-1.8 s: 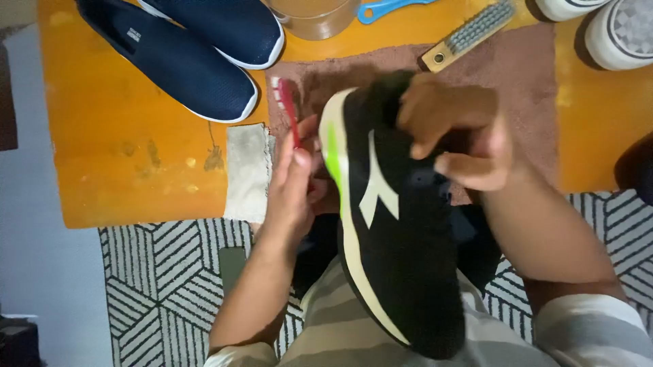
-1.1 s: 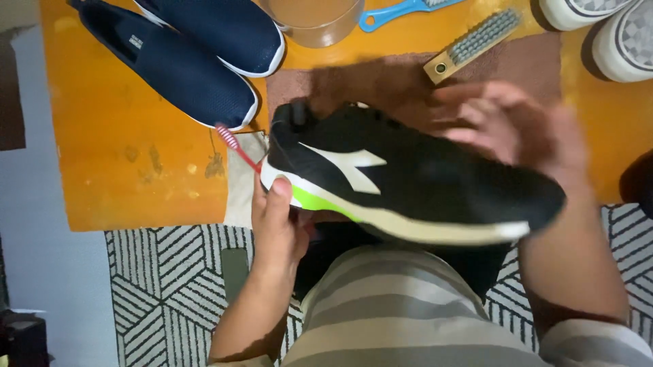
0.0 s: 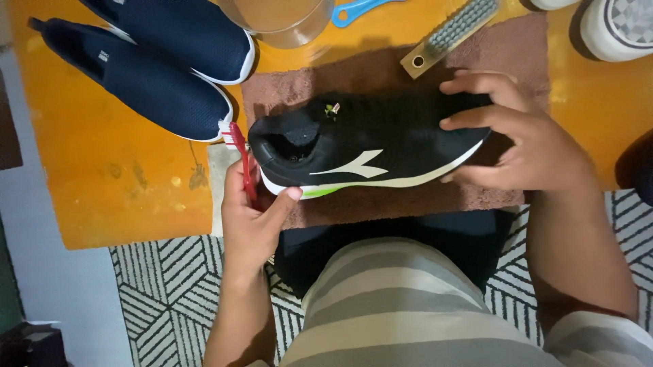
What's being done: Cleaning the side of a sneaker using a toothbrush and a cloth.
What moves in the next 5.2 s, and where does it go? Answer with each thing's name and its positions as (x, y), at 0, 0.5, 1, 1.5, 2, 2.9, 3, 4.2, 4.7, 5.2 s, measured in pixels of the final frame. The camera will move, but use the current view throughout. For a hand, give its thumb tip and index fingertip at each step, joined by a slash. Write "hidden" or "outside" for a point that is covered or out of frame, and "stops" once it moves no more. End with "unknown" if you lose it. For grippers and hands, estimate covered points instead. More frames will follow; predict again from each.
red toothbrush: (247, 170) (250, 167) (244, 178) (236, 176) (252, 174) (278, 144) (280, 147) (275, 171) (296, 171) (354, 164)
left hand: (296, 188)/(265, 150) (297, 182)/(267, 153) (290, 191)/(261, 159) (252, 183)/(247, 156) (255, 192)/(252, 164) (278, 166)/(282, 140) (280, 170)/(283, 142) (272, 194)/(270, 160) (270, 203)/(283, 169) (319, 199)/(343, 166)
right hand: (451, 178)/(445, 127) (439, 176)/(434, 125) (431, 193)/(425, 151) (416, 201)/(420, 145) (416, 204)/(418, 143) (418, 197)/(420, 137) stops

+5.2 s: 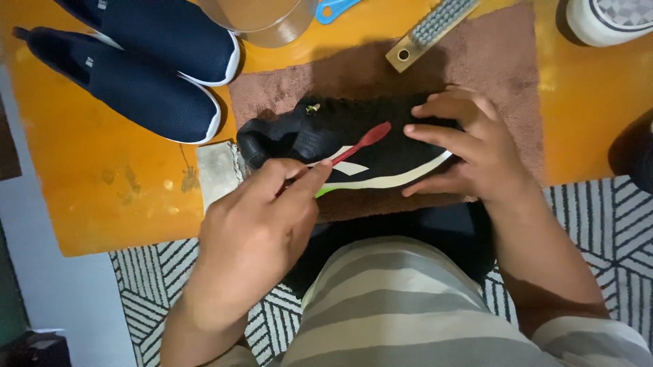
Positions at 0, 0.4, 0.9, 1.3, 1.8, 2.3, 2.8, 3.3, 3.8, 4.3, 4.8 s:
red toothbrush: (337, 160) (347, 178) (350, 155) (343, 151) (351, 172) (348, 184) (352, 178) (360, 168) (359, 165) (360, 184) (357, 190)
left hand: (303, 196)/(325, 162) (321, 211)/(337, 176) (315, 188)/(339, 154) (318, 179)/(334, 151) (318, 206)/(345, 170) (319, 215)/(337, 185) (319, 205)/(337, 179) (325, 196)/(348, 169) (328, 198)/(349, 163) (331, 208)/(349, 185) (327, 215)/(342, 192)

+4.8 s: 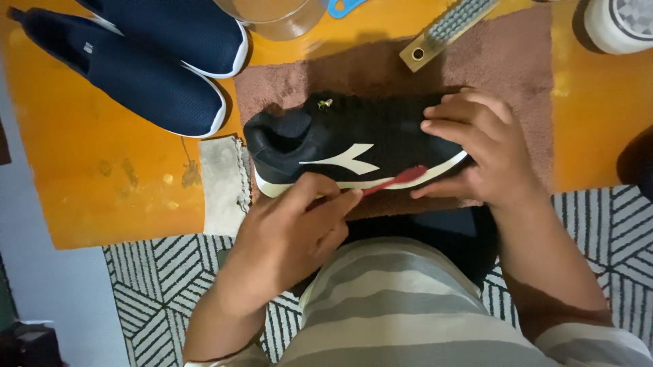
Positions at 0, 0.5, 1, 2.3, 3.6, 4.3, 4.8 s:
red toothbrush: (368, 192) (361, 161) (360, 156) (368, 171) (372, 196) (369, 193) (366, 180)
left hand: (336, 216)/(353, 194) (335, 187)/(351, 164) (331, 182)/(346, 156) (335, 196)/(357, 171) (342, 212)/(358, 195) (338, 211)/(357, 196) (336, 206)/(354, 183)

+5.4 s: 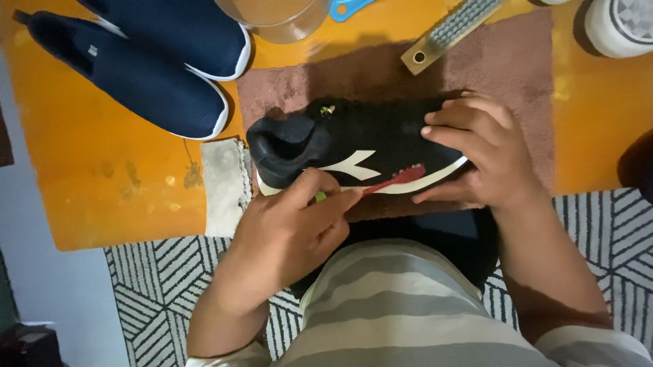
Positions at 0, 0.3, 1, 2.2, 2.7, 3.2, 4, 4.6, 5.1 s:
red toothbrush: (367, 191) (364, 166) (365, 166) (360, 186) (364, 203) (344, 164) (343, 156) (357, 174) (340, 161)
left hand: (338, 210)/(357, 192) (335, 193)/(351, 168) (334, 186)/(354, 164) (338, 209)/(350, 187) (338, 226)/(354, 204) (318, 193)/(333, 164) (320, 182)/(333, 155) (329, 197)/(348, 172) (319, 187)/(327, 161)

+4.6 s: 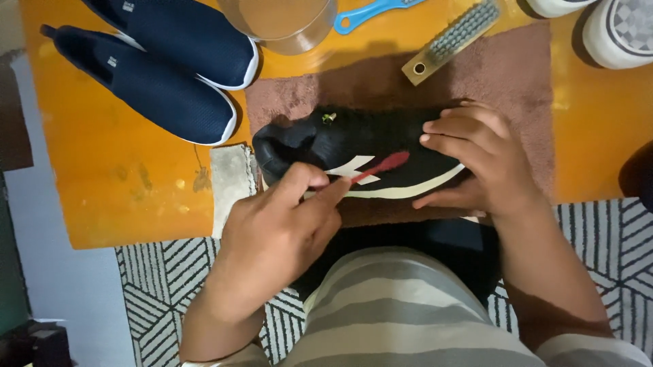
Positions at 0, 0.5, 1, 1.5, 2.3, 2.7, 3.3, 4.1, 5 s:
red toothbrush: (354, 179) (338, 167) (344, 184) (341, 184) (335, 171) (333, 167) (346, 185) (329, 166) (330, 177)
left hand: (328, 201)/(345, 178) (318, 192)/(326, 167) (326, 212)/(336, 185) (320, 210)/(328, 184) (312, 195)/(323, 171) (312, 189)/(322, 166) (319, 205)/(334, 184) (309, 187)/(318, 167) (308, 203)/(320, 179)

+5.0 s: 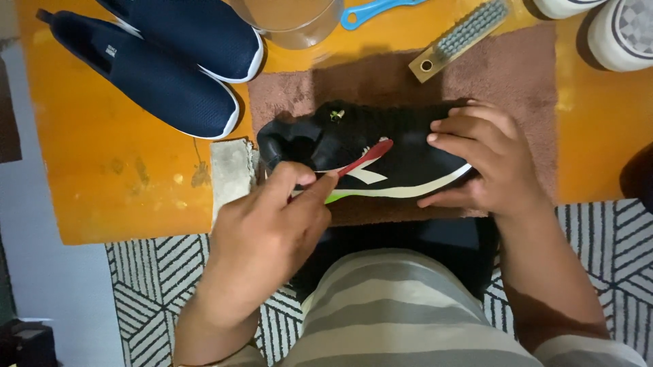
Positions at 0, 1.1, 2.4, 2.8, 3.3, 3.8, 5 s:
red toothbrush: (340, 172) (328, 178) (308, 175) (298, 173) (300, 175) (312, 181) (302, 164)
left hand: (317, 198)/(330, 173) (304, 205)/(319, 180) (284, 204)/(297, 179) (275, 205)/(285, 178) (281, 210)/(289, 180) (286, 210)/(304, 181) (278, 195)/(292, 166)

